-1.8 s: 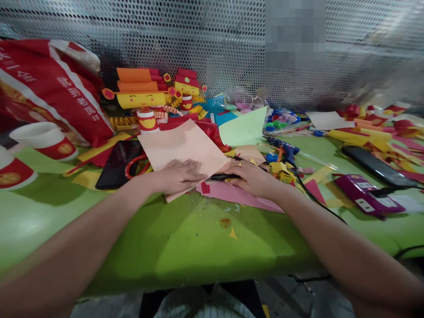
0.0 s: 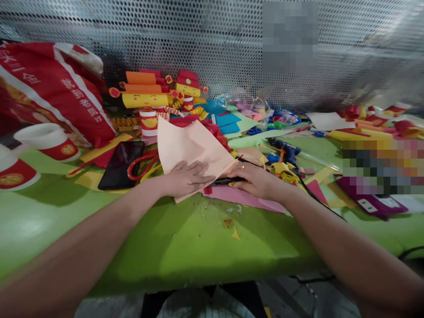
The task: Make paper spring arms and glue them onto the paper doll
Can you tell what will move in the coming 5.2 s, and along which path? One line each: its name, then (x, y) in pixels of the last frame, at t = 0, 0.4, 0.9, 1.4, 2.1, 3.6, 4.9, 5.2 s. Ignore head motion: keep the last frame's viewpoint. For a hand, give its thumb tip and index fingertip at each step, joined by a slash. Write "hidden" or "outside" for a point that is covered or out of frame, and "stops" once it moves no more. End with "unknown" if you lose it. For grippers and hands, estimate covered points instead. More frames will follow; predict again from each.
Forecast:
yellow and black utility knife: (235, 180) (234, 182) (234, 182) (234, 181) (233, 178) (230, 183) (224, 188) (222, 190)
right hand: (233, 184)/(223, 179) (234, 185)/(223, 181) (231, 186)/(221, 182) (231, 185)/(220, 181) (232, 181)/(218, 176) (229, 187)/(215, 181) (222, 193)/(208, 188) (223, 194)/(210, 190)

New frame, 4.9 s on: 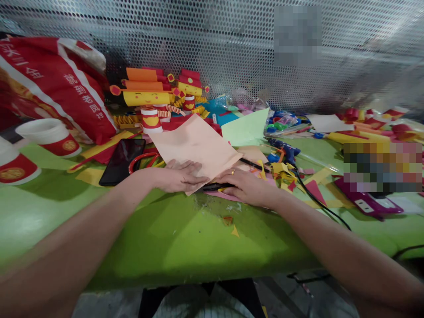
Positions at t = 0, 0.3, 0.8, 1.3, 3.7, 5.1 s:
peach paper sheet: hidden (195, 148) (195, 148) hidden (197, 158) (196, 155)
yellow and black utility knife: (224, 186) (222, 188) (228, 182) (219, 188) (234, 192) (234, 192)
right hand: (223, 191)/(209, 186) (223, 192)/(210, 188) (228, 185)/(216, 180) (219, 192)/(208, 187) (241, 171)/(239, 174) (234, 181)/(237, 178)

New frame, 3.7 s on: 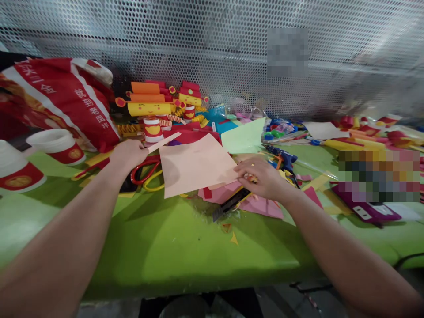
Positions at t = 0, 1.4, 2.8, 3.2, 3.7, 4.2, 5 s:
yellow and black utility knife: (235, 200) (235, 200) (251, 165) (252, 166) (256, 168) stops
right hand: (240, 178)/(238, 181) (234, 188)/(237, 185) (255, 169)/(260, 168) (248, 168)/(245, 169) (226, 192)/(229, 195) (227, 187)/(232, 192) (233, 187)/(240, 192)

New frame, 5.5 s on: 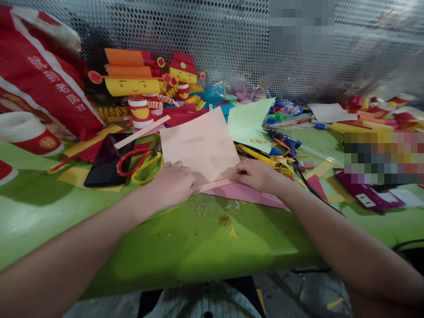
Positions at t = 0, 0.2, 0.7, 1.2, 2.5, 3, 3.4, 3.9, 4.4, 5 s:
left hand: (198, 187)/(187, 192) (196, 185)/(187, 193) (195, 185)/(187, 195) (195, 186)/(187, 193) (189, 186)/(215, 188) (167, 192)/(192, 196) (164, 192)/(179, 200) (198, 197)/(193, 195) (191, 186)/(193, 191) (191, 187)/(201, 187)
right hand: (230, 178)/(237, 181) (230, 177)/(239, 181) (231, 174)/(239, 179) (230, 176)/(238, 179) (231, 196)/(218, 194) (236, 189)/(230, 191) (241, 180)/(238, 182) (243, 174)/(237, 178) (241, 174)/(236, 178) (229, 177)/(220, 180)

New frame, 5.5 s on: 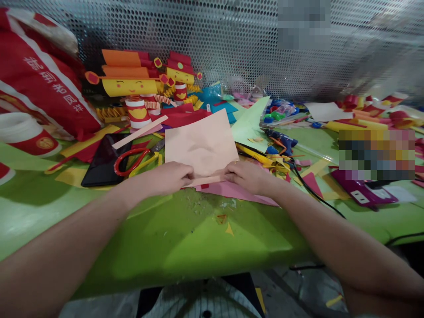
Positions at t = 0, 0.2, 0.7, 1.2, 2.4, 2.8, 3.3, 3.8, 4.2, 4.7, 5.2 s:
left hand: (189, 181)/(189, 187) (188, 181)/(189, 186) (198, 181)/(193, 187) (199, 180)/(200, 184) (201, 180)/(197, 179) (199, 180)/(194, 182) (181, 182)/(175, 187) (176, 183)/(175, 185) (184, 191)/(196, 190) (194, 188)/(199, 186) (188, 184)/(195, 185)
right hand: (225, 175)/(224, 179) (227, 173)/(227, 179) (220, 180)/(214, 183) (219, 178)/(214, 183) (217, 177)/(215, 176) (219, 176)/(217, 177) (234, 173)/(231, 178) (238, 173)/(234, 178) (231, 182)/(225, 184) (232, 179)/(225, 182) (229, 175)/(222, 176)

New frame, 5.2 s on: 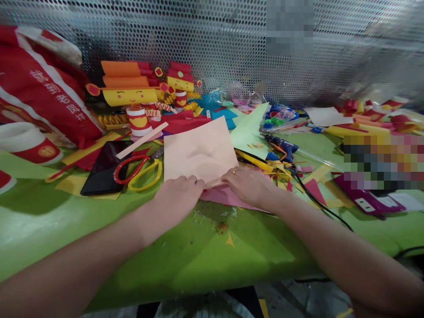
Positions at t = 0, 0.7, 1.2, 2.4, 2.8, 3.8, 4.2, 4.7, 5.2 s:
left hand: (188, 192)/(196, 192) (192, 184)/(193, 186) (198, 181)/(192, 183) (197, 188)/(210, 186) (202, 190)/(213, 184) (185, 189)/(205, 188) (204, 198)/(205, 192) (218, 219)/(200, 190) (209, 221)/(184, 206)
right hand: (230, 182)/(223, 183) (224, 177)/(222, 180) (221, 175)/(220, 180) (233, 178)/(225, 180) (230, 190)/(220, 188) (245, 184)/(242, 188) (217, 203)/(204, 187) (218, 197)/(209, 189) (216, 196)/(208, 190)

